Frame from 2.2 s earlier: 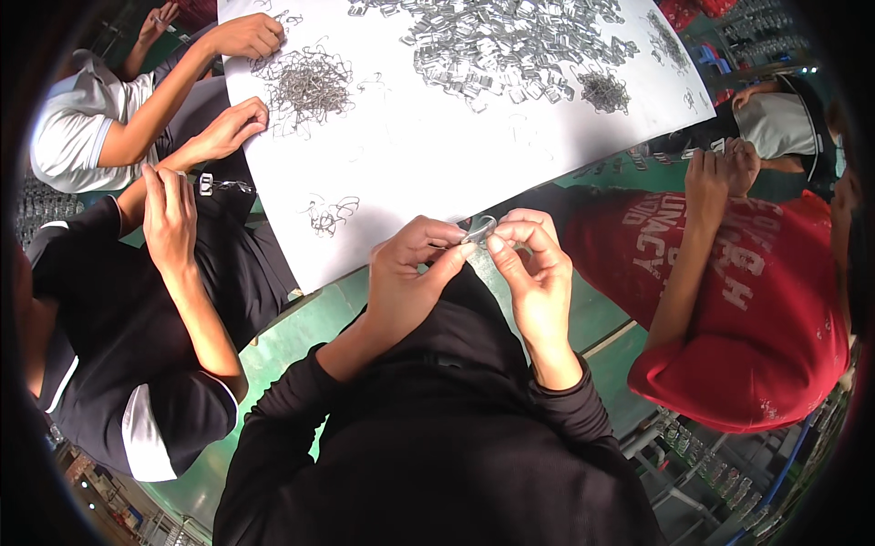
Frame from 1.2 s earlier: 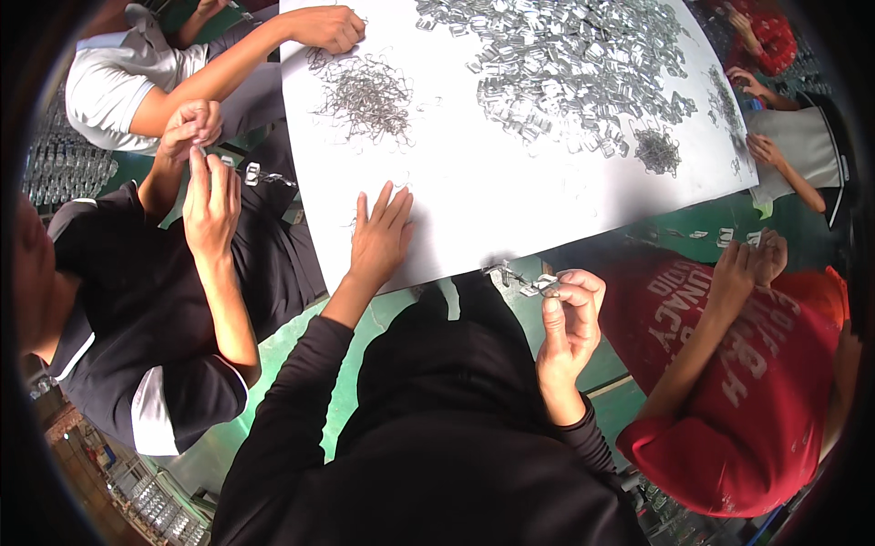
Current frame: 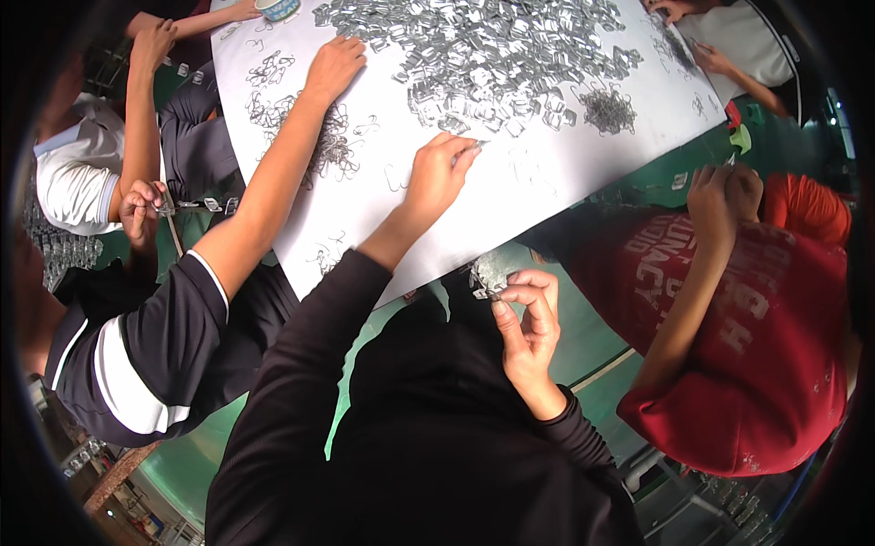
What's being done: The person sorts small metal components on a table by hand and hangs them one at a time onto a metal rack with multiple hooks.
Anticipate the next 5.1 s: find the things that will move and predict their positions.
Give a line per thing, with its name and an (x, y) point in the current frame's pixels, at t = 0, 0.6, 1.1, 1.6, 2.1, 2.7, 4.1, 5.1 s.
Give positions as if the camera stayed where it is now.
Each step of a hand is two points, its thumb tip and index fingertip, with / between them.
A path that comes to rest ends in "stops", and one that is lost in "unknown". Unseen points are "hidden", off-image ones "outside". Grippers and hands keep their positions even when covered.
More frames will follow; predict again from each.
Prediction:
chain of metal buckles and hooks: (488, 277) (487, 285) (445, 308) (446, 314) (440, 327) (471, 322) (486, 289) (454, 303)
left hand: (473, 153)/(473, 148) (472, 299)/(471, 293) (466, 336)/(463, 324) (459, 347)/(458, 338) (456, 347)/(457, 338) (461, 332)/(455, 325) (473, 284)/(473, 279) (442, 317)/(444, 306)
right hand: (492, 303)/(499, 299) (484, 307)/(489, 300) (367, 144)/(357, 121) (436, 181)/(432, 176) (437, 184)/(438, 180) (487, 329)/(493, 324) (486, 304)/(495, 299) (483, 239)/(480, 243)

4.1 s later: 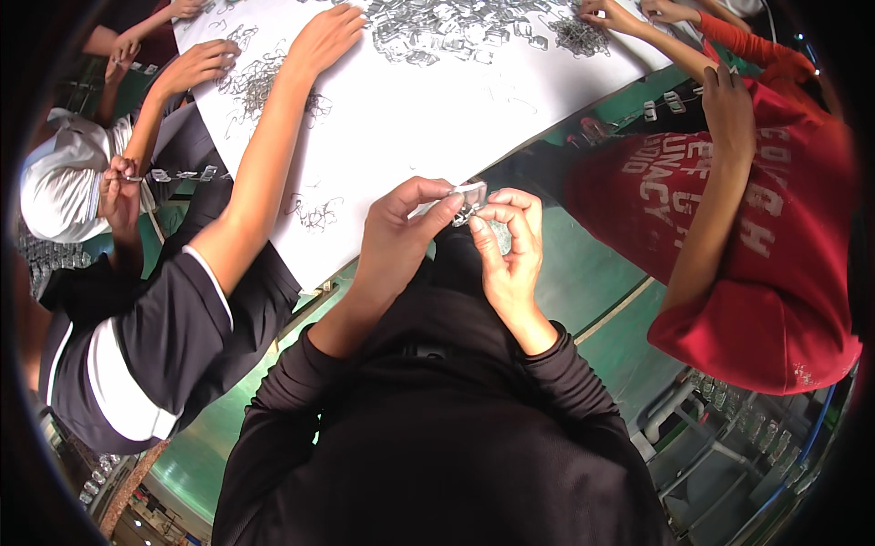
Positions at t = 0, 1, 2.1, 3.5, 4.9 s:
chain of metal buckles and hooks: (469, 205) (435, 224) (465, 180) (386, 226) (395, 226)
left hand: (453, 199)/(454, 195) (425, 242)/(425, 229) (397, 59)/(395, 46) (372, 206)/(384, 190) (374, 239)/(368, 227)
right hand: (472, 223)/(480, 216) (459, 150)/(457, 156) (497, 202)/(491, 204) (412, 237)/(420, 225) (412, 242)/(416, 211)

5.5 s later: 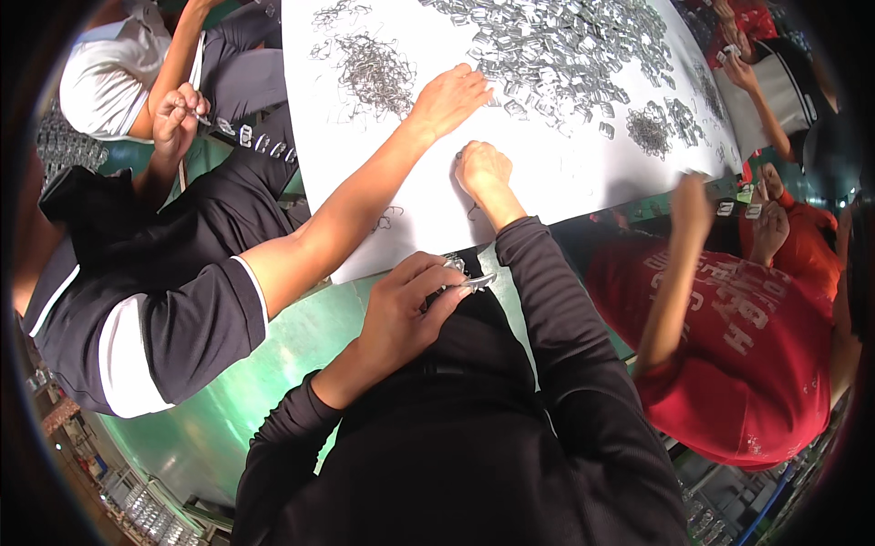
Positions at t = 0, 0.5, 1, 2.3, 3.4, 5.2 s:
chain of metal buckles and hooks: (472, 278) (476, 287) (493, 301) (467, 269) (453, 274) (534, 272)
left hand: (460, 291)/(461, 282) (460, 298)/(458, 287) (480, 308)/(477, 297) (462, 289)/(471, 271) (463, 303)/(473, 287) (484, 209)/(499, 178)
right hand: (455, 159)/(469, 157) (502, 301)/(504, 293) (501, 304)/(506, 296) (491, 189)/(490, 187) (464, 126)/(468, 124) (548, 295)/(556, 288)

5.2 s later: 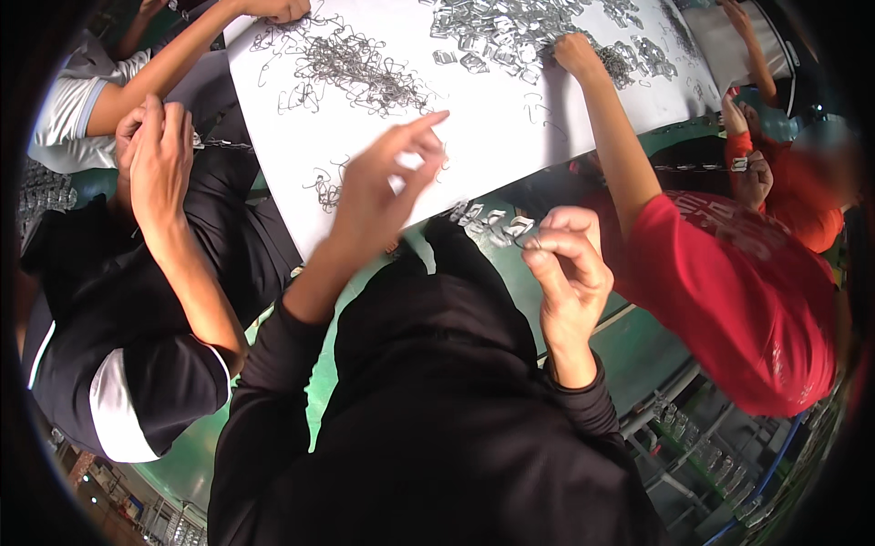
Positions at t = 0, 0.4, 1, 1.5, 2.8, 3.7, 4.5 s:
chain of metal buckles and hooks: (498, 227) (506, 237) (496, 236) (473, 219) (525, 283) (632, 479) outside
left hand: (439, 166)/(450, 132) (472, 80)/(470, 65) (464, 64)/(457, 49) (474, 204)/(473, 201) (519, 305)/(523, 289) (670, 363)/(687, 352) (689, 379)/(698, 371)
right hand: (516, 250)/(524, 241) (537, 265)/(535, 259) (533, 253)/(526, 248) (497, 237)/(510, 236) (587, 338)/(587, 329) (664, 536)/(668, 532) unknown

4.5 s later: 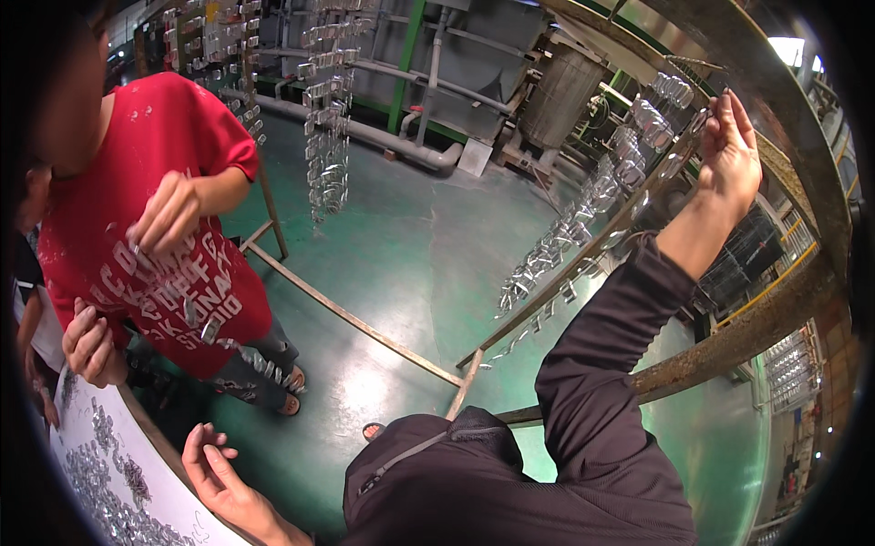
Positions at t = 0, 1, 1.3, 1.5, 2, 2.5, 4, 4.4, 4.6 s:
chain of metal buckles and hooks: (602, 253) (561, 254) (531, 295) (531, 295) (531, 295) (531, 295) hidden hidden hidden
short chain of metal buckles and hooks: hidden hidden hidden hidden (480, 334) (479, 352) (246, 535) outside outside
left hand: (207, 448)/(198, 424) (213, 447)/(208, 427) (213, 472)/(209, 454) (212, 481)/(208, 464) (218, 481)/(214, 464) (233, 506)/(227, 490) outside outside outside
right hand: (726, 98)/(728, 95) (727, 104)/(727, 103) (597, 282)/(593, 281) (522, 336)/(527, 336) (491, 324)/(495, 326) (487, 342)/(488, 342) (248, 531)/(247, 531) outside outside

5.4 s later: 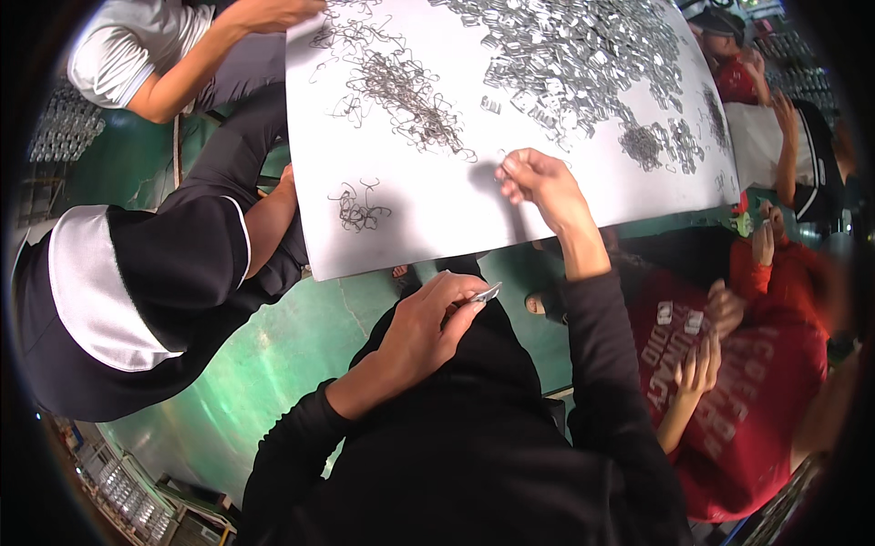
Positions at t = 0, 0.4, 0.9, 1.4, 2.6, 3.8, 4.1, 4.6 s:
short chain of metal buckles and hooks: (485, 293) (522, 289) (562, 279) (548, 292) (474, 301) (460, 313) (484, 330) (510, 323)
silver metal buckle: (491, 105) (491, 105) (491, 105) (527, 168) hidden hidden hidden hidden
bent wire hook: hidden hidden hidden hidden hidden (479, 137) (488, 151) (544, 301)
left hand: (473, 304)/(484, 283) (504, 294)/(519, 277) (482, 128)/(489, 118) (514, 170)/(515, 159) (470, 322)/(482, 305) (476, 344)/(485, 327) (476, 340)/(487, 324) (492, 330)/(513, 316)
right hand: (506, 161)/(502, 169) (541, 305)/(546, 295) (574, 314)/(581, 306) (560, 311)/(556, 306) (439, 123)/(441, 108) (481, 138)/(484, 133) (500, 147)/(501, 146) (558, 292)/(559, 293)

